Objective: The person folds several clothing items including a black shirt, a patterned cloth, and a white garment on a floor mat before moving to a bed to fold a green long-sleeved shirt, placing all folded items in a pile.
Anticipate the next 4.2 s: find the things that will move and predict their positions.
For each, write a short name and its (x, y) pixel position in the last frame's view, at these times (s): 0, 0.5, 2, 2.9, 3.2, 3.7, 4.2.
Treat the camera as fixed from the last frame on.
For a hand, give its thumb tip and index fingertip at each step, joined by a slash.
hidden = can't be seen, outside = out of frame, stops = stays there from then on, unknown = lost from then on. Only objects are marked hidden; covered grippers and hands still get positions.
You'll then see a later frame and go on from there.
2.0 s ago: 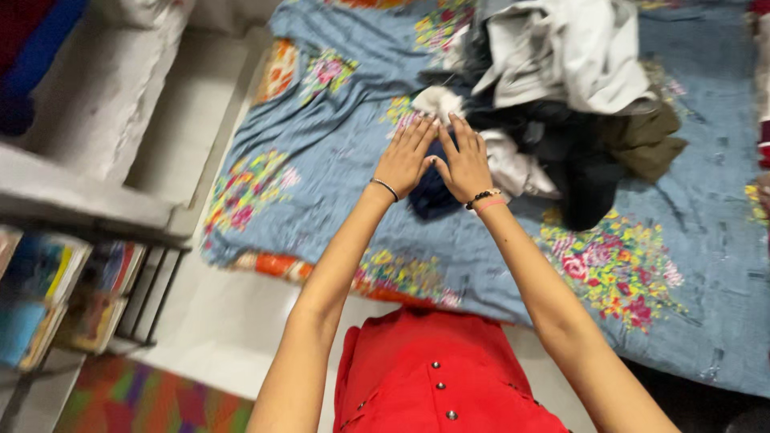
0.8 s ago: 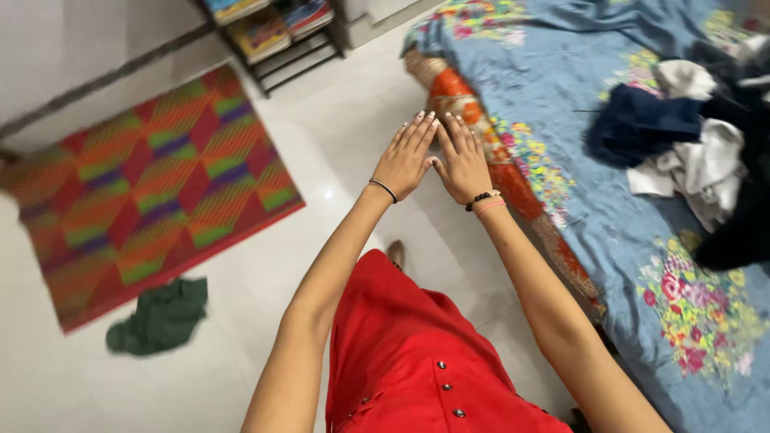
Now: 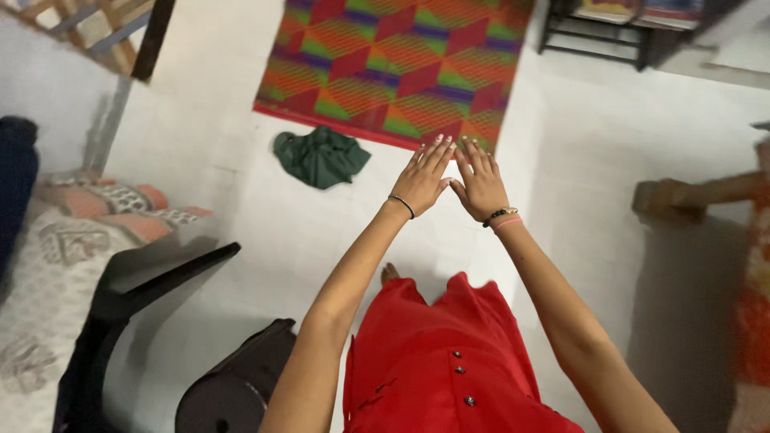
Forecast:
green long-sleeved shirt: (321, 158) (321, 158) (338, 165) (355, 126) (374, 128) (425, 171) (498, 191)
left hand: (451, 181)/(451, 145) (362, 155)/(353, 128) (322, 158)/(295, 153) (357, 130)/(344, 116) (376, 136)/(366, 114) (422, 180)/(424, 149) (490, 202)/(499, 165)
right hand: (450, 181)/(458, 147) (365, 158)/(359, 130) (355, 176)/(360, 150) (368, 135)/(369, 120) (385, 140)/(392, 121) (433, 186)/(448, 172) (499, 207)/(521, 195)

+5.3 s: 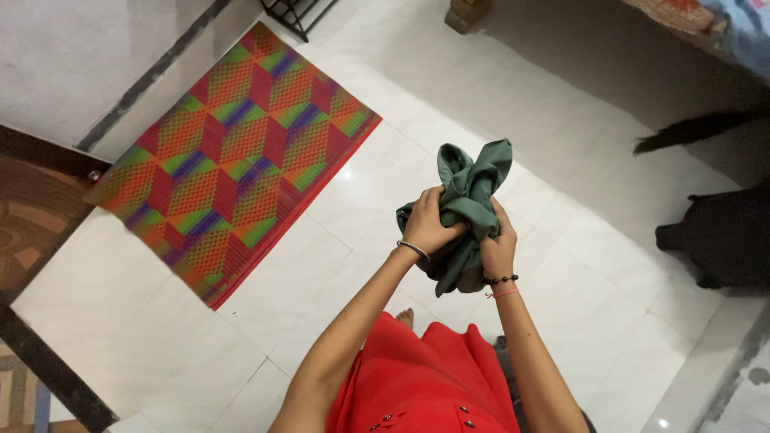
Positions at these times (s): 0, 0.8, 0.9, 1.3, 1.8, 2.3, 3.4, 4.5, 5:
green long-sleeved shirt: (463, 214) (521, 213) (534, 204) (603, 184) (715, 153) outside outside outside outside
left hand: (466, 226)/(443, 187) (522, 226)/(500, 185) (535, 218)/(515, 176) (600, 198)/(581, 156) (707, 169)/(690, 118) outside outside outside outside
right hand: (478, 224)/(488, 196) (535, 223)/(547, 196) (549, 217)/(562, 190) (615, 199)/(630, 175) (725, 165)/(751, 141) outside outside outside outside

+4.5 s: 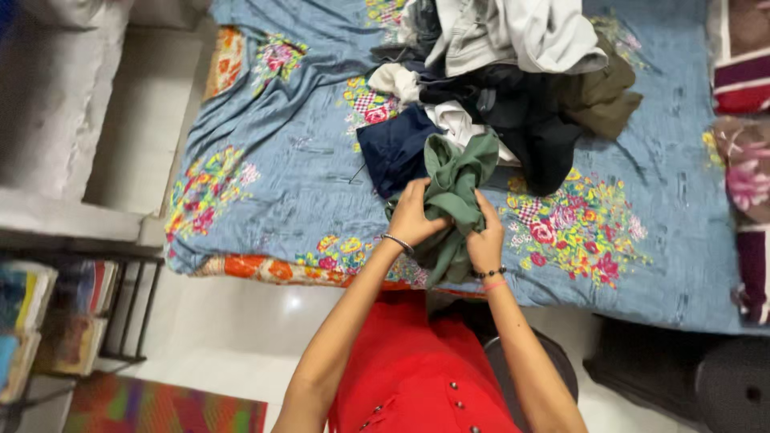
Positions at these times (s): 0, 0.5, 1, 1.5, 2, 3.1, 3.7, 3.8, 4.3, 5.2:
green long-sleeved shirt: (451, 198) (438, 202) (455, 182) (558, 100) (510, 90) (502, 98) (501, 69) (504, 63) (526, 86) (507, 147)
left hand: (448, 220)/(428, 178) (433, 219)/(417, 181) (456, 204)/(430, 168) (545, 135)/(529, 92) (506, 106)/(476, 67) (499, 115)/(473, 78) (486, 84)/(468, 50) (487, 74)/(463, 35) (485, 122)/(473, 84) (422, 177)/(432, 169)
right hand: (461, 217)/(473, 190) (445, 218)/(456, 192) (469, 202)/(473, 174) (557, 129)/(595, 100) (518, 107)/(513, 64) (502, 115)/(509, 84) (512, 78)/(517, 56) (521, 68)/(524, 48) (552, 105)/(550, 103) (530, 166)/(552, 130)

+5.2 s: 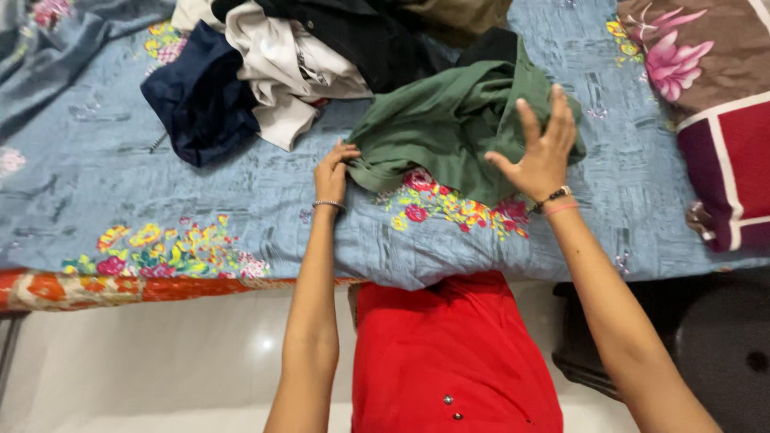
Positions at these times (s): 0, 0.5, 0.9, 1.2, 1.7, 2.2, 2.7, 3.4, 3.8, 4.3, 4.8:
green long-sleeved shirt: (457, 130) (457, 152) (477, 169) (472, 180) (483, 210) (484, 206) (462, 175) (481, 131) (495, 156) (525, 228) (525, 228)
black shirt: (379, 42) (379, 42) (379, 42) (379, 42) (401, 14) (414, 9) (413, 67) (413, 67) (413, 67) (442, 31) outside
white garment: (286, 70) (286, 70) (286, 70) (286, 70) (286, 70) (286, 70) (286, 70) (286, 70) (286, 70) (359, 108) outside
olive brown garment: (457, 14) (457, 14) (457, 14) (457, 14) (457, 14) (457, 14) (457, 14) (457, 14) (457, 14) (457, 14) outside
left hand: (342, 167)/(356, 155) (354, 188)/(343, 156) (353, 191)/(351, 154) (365, 186)/(347, 154) (377, 186)/(366, 155) (377, 185)/(366, 156) (319, 183)/(332, 161) (401, 179)/(400, 179) (374, 192)/(370, 188) (347, 116)/(379, 81) (365, 6)/outside
right hand: (488, 156)/(523, 102) (480, 179)/(488, 159) (489, 200)/(494, 175) (476, 112)/(497, 77) (508, 45)/(496, 34) (516, 73)/(544, 16) (559, 114)/(561, 101) (489, 206)/(481, 164) (467, 206)/(464, 191) (498, 115)/(500, 44) outside

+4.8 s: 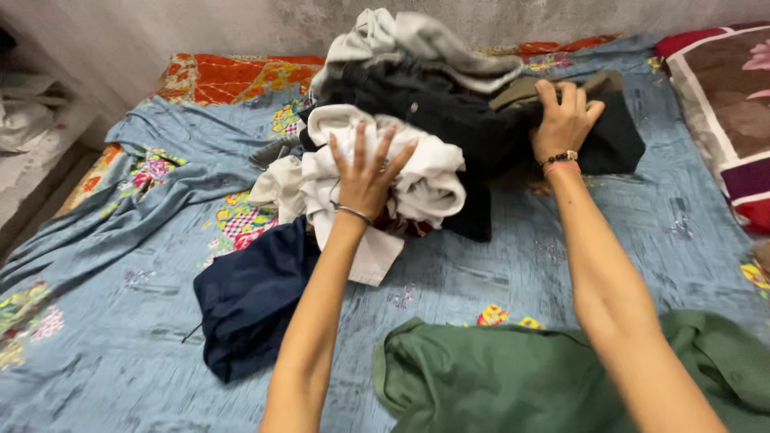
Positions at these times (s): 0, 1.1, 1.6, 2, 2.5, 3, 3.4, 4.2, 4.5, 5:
green long-sleeved shirt: (547, 379) (507, 339) (502, 339) (510, 327) (502, 333) (505, 310) (497, 305) (500, 286) (473, 295) (441, 300)
black shirt: (463, 126) (513, 185) stops
white garment: (379, 180) (344, 244) stops
olive brown garment: (553, 91) (533, 144) stops
left hand: (390, 164)/(414, 142) (399, 385)/(427, 312) (404, 307)/(399, 291) (404, 297)/(387, 286) (374, 265)/(366, 256) (405, 275)/(380, 220) (396, 279)/(389, 268) (379, 179)/(376, 175) (350, 168)/(339, 165) (366, 193)/(350, 166)
right hand: (549, 108)/(540, 94) (539, 303)/(539, 255) (550, 397)/(555, 315) (581, 310)/(589, 306) (512, 301)/(527, 275) (455, 332)/(459, 323) (455, 342)/(464, 318) (543, 291)/(550, 269) (574, 244)/(595, 226) (489, 310)/(504, 268)

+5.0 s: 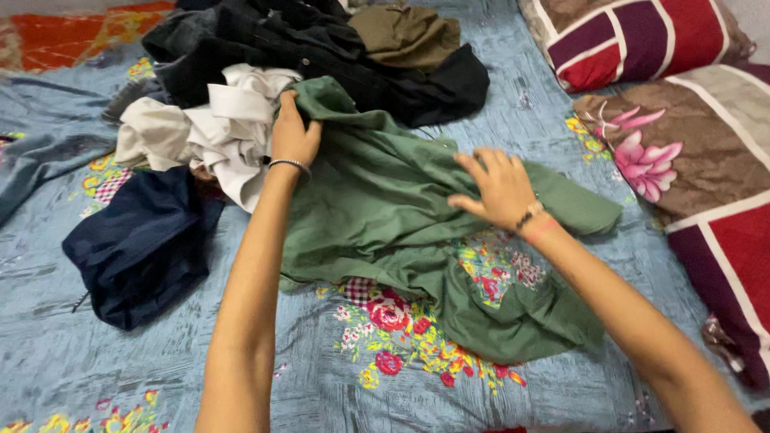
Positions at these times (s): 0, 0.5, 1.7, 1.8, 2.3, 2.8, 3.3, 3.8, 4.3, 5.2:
green long-sleeved shirt: (415, 210) (414, 220) (448, 159) (446, 154) (430, 153) (431, 151) (454, 148) (469, 132) (476, 128) (450, 132)
left hand: (317, 115)/(294, 90) (285, 175)/(279, 136) (293, 190)/(293, 198) (268, 176)/(268, 188) (340, 237)/(332, 202) (310, 207)/(305, 221) (324, 218)/(316, 227) (345, 233)/(348, 191) (337, 198)/(316, 217) (312, 203)/(306, 217)
right hand: (458, 200)/(464, 156) (535, 120)/(540, 120) (468, 184)/(453, 171) (439, 178)/(428, 159) (457, 216)/(463, 176) (596, 170)/(585, 161) (594, 199)/(585, 167) (443, 191)/(463, 179) (461, 140)/(481, 145) (557, 149)/(571, 133)

